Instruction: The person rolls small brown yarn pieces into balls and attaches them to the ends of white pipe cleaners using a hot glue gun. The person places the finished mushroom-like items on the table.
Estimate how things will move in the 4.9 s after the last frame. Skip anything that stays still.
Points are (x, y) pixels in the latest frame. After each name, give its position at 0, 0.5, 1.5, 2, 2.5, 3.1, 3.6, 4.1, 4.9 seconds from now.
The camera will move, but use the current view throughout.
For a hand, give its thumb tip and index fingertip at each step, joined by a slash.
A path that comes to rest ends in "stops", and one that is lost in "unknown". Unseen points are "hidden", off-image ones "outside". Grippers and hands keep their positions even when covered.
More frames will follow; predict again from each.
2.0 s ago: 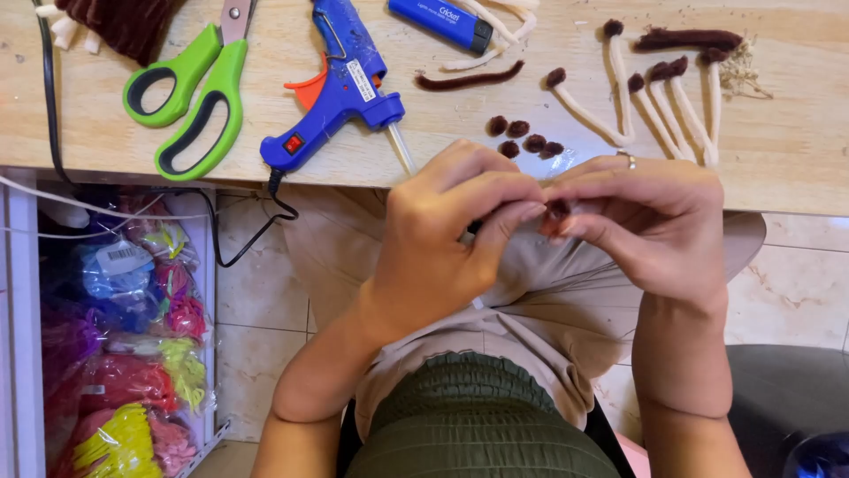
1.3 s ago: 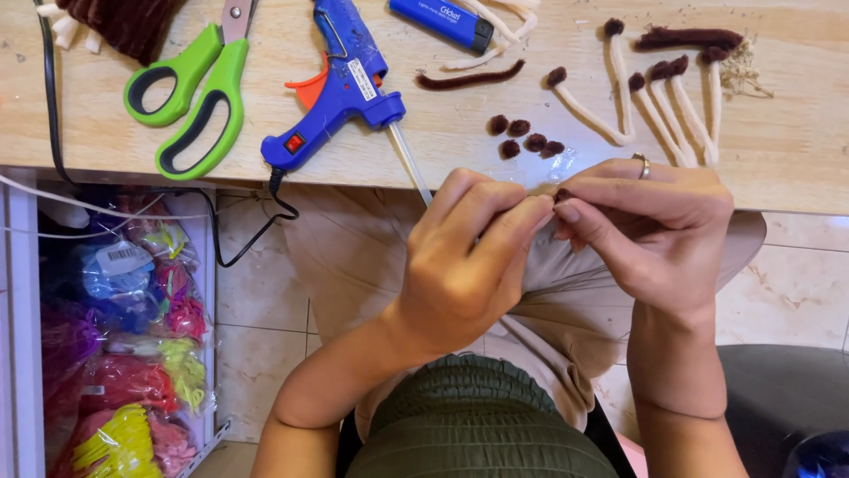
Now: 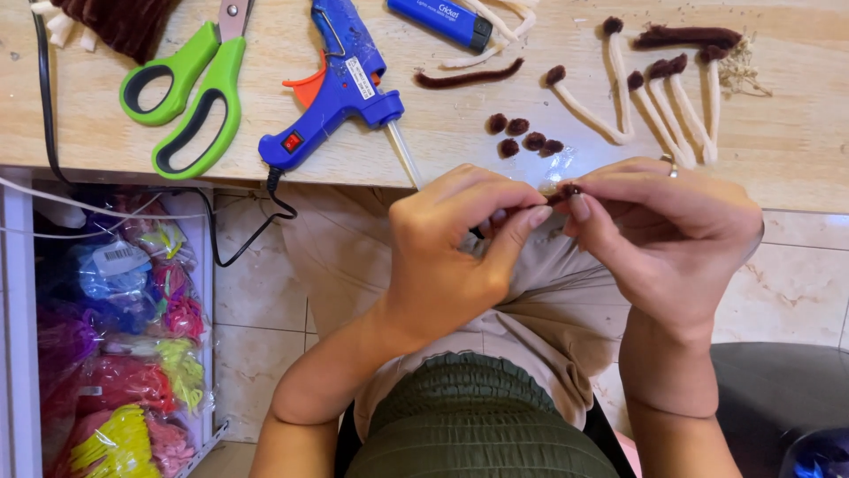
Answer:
brown pipe cleaner piece: (568, 193) (566, 186) (563, 174) (561, 187) (559, 199) (526, 162) (500, 133) stops
brown pipe cleaner piece: (468, 78) (468, 78) (468, 78) (468, 78) (468, 78) (468, 78) (479, 87) (528, 239) (521, 246)
left hand: (542, 204)/(540, 205) (561, 188)/(561, 188) (576, 193)/(561, 175) (558, 209)/(557, 194) (560, 215)/(555, 203) (533, 154)/(524, 126) (422, 107)/(455, 102) (499, 230)/(496, 236) (502, 252)/(502, 258)
right hand: (565, 193)/(574, 188) (564, 193)/(568, 189) (576, 187)/(578, 181) (575, 202)/(570, 192) (565, 230)/(575, 198) (564, 188)/(570, 162) (567, 197)/(581, 175) (561, 253)/(554, 242) (536, 249)/(566, 247)

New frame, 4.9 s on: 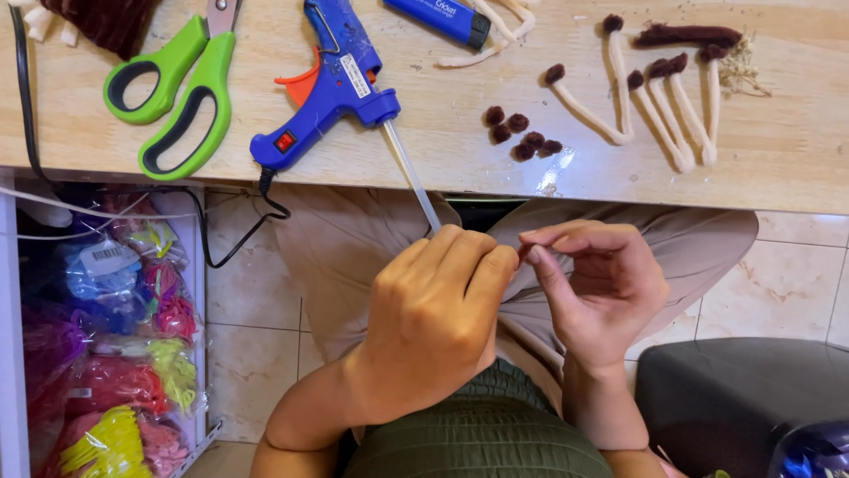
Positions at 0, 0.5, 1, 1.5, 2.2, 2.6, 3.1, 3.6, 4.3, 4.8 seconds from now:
brown pipe cleaner piece: (523, 250) (543, 245) (545, 260) (558, 255) (553, 282) (547, 264) (564, 245) hidden hidden (583, 266)
left hand: (505, 256)/(504, 262) (524, 247)/(521, 259) (515, 242)/(513, 269) (534, 253)/(541, 261) (552, 292)/(548, 287) (531, 264)/(533, 269) (555, 249)/(557, 250) (555, 253)/(557, 260) (562, 304)/(550, 298) (564, 259)/(567, 257)
right hand: (537, 251)/(567, 250) (562, 237)/(598, 258) (550, 265)/(555, 259) (557, 268)/(556, 245) (565, 295)/(551, 272) (548, 261)/(558, 259) (567, 248)/(575, 231) (572, 248)/(559, 258) (554, 305)/(534, 310) (580, 279)/(579, 264)

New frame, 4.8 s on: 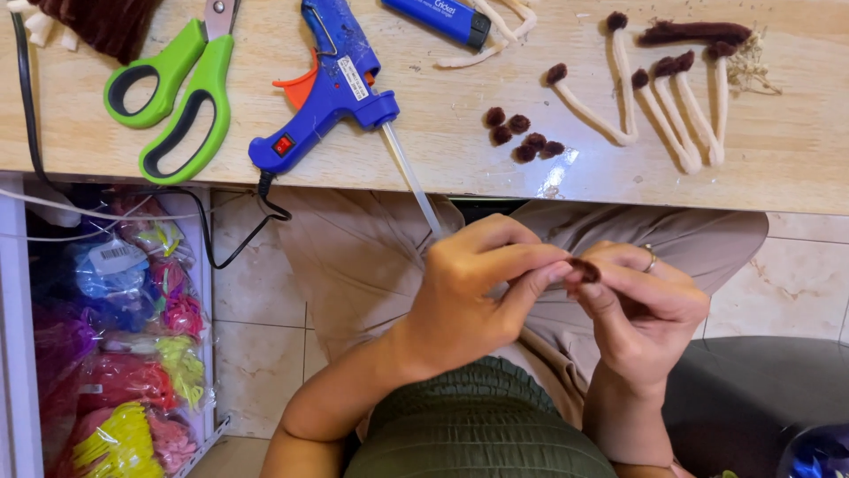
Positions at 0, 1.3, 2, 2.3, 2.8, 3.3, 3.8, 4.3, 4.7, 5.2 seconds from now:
brown pipe cleaner piece: (582, 270) (584, 255) (583, 274) (583, 284) (594, 278) (574, 267) (554, 260) (529, 212) (509, 173) (482, 123)
left hand: (562, 263)/(566, 261) (567, 258)/(569, 260) (582, 272)/(566, 276) (586, 266)/(580, 269) (585, 277)/(585, 276) (574, 273)/(568, 264) (550, 261)/(555, 259) (566, 288)/(563, 289) (534, 232)/(535, 238) (482, 133)/(473, 117)
right hand: (580, 282)/(578, 266) (593, 258)/(594, 253) (562, 285)/(566, 278) (587, 289)/(576, 280) (593, 287)/(582, 280) (578, 270)/(584, 266) (562, 252)/(555, 263) (582, 278)/(576, 285) (552, 271)/(577, 244) (722, 48)/(707, 36)

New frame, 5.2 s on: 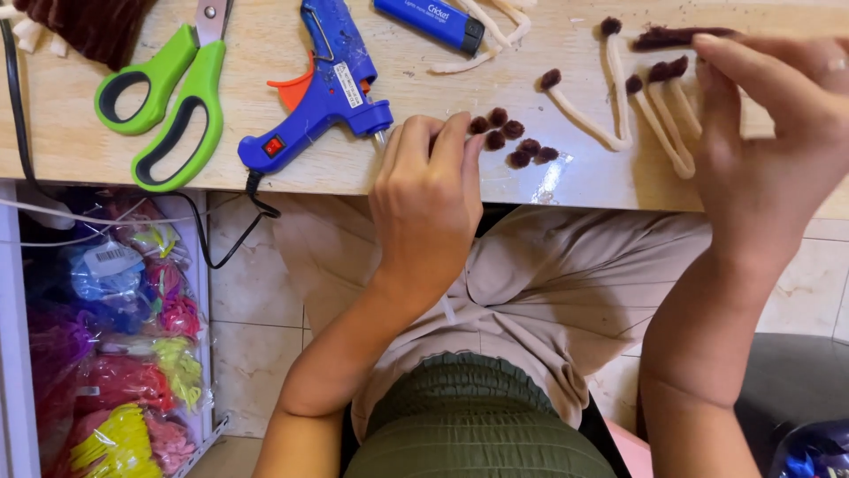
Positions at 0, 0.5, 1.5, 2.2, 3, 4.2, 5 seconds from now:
brown pipe cleaner piece: hidden (691, 13) (585, 251) hidden hidden (571, 269) (571, 307)
left hand: (479, 136)/(469, 120) (459, 132)/(460, 115) (555, 247)/(555, 249) (567, 271)/(552, 272) (545, 258)/(546, 272) (550, 283)/(562, 274) (558, 309)/(555, 315)
right hand: (720, 50)/(705, 38) (706, 24)/(718, 20) (625, 248)/(620, 231) (564, 283)/(555, 291) (561, 275)/(558, 280) (583, 268)/(588, 263) (571, 313)/(576, 298)

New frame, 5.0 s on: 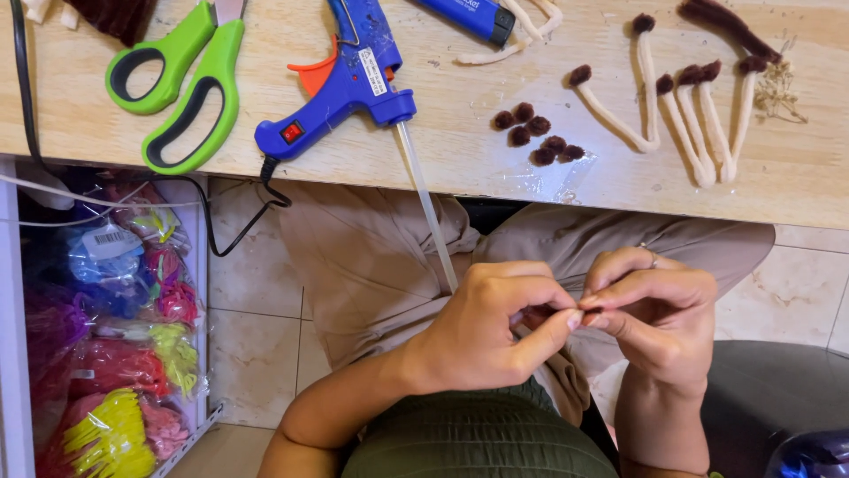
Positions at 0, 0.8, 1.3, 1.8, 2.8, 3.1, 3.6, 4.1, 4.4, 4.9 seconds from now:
brown pipe cleaner piece: (588, 313) (596, 270) hidden hidden (593, 271) (598, 279) (606, 293) (598, 273) (587, 261) (587, 270)
left hand: (577, 315)/(572, 322) (568, 304)/(592, 291) (567, 277)/(585, 283) (570, 285)/(591, 290) (588, 278)/(579, 279) (590, 290)/(588, 283) (597, 282)/(591, 280) (586, 283)/(580, 280) (576, 268)/(573, 269) (579, 280)/(571, 287)
right hand: (587, 320)/(592, 304) (591, 275)/(600, 268) (573, 276)/(570, 270) (574, 289)/(571, 294) (604, 268)/(601, 276) (576, 302)/(579, 296) (604, 295)/(598, 297) (608, 272)/(609, 281) (603, 258)/(592, 258) (577, 289)/(585, 260)

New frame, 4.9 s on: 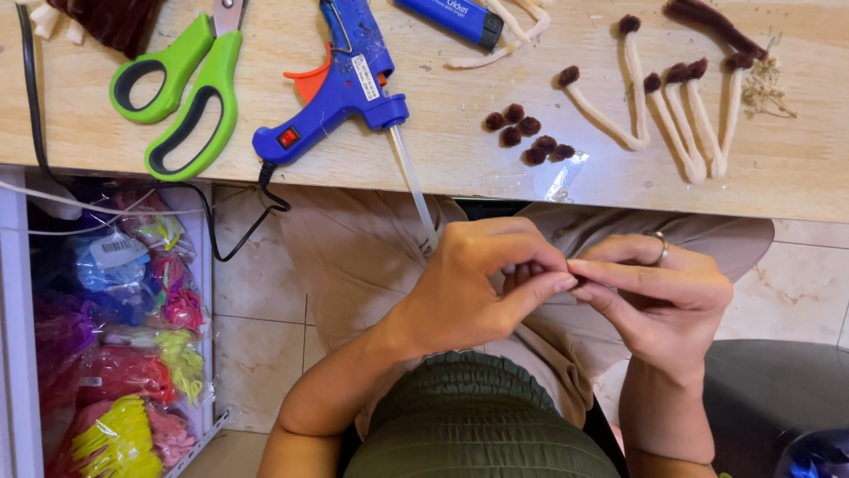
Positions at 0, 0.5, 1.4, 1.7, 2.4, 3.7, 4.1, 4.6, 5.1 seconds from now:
brown pipe cleaner piece: (580, 267) (580, 275) (563, 200) (557, 177) (540, 149) stops
brown pipe cleaner piece: (715, 25) (715, 25) (715, 25) (715, 25) (715, 25) (623, 148) (615, 135) stops
brown pipe cleaner piece: hidden hidden hidden hidden hidden (632, 155) (646, 156) (579, 230) (545, 272)
left hand: (572, 276)/(564, 284) (568, 278)/(566, 287) (574, 267)/(571, 266) (556, 180)/(549, 179) (469, 160)/(467, 154) (534, 187)/(543, 180) (585, 205)/(582, 164) (562, 247)/(562, 250) (544, 264)/(545, 277)
right hand: (572, 286)/(580, 257) (605, 261)/(589, 264) (602, 264)/(580, 258) (623, 177)/(635, 157) (762, 42)/(752, 40) (627, 155)/(644, 151) (633, 159)/(656, 158) (601, 232)/(603, 223) (581, 270)/(587, 259)

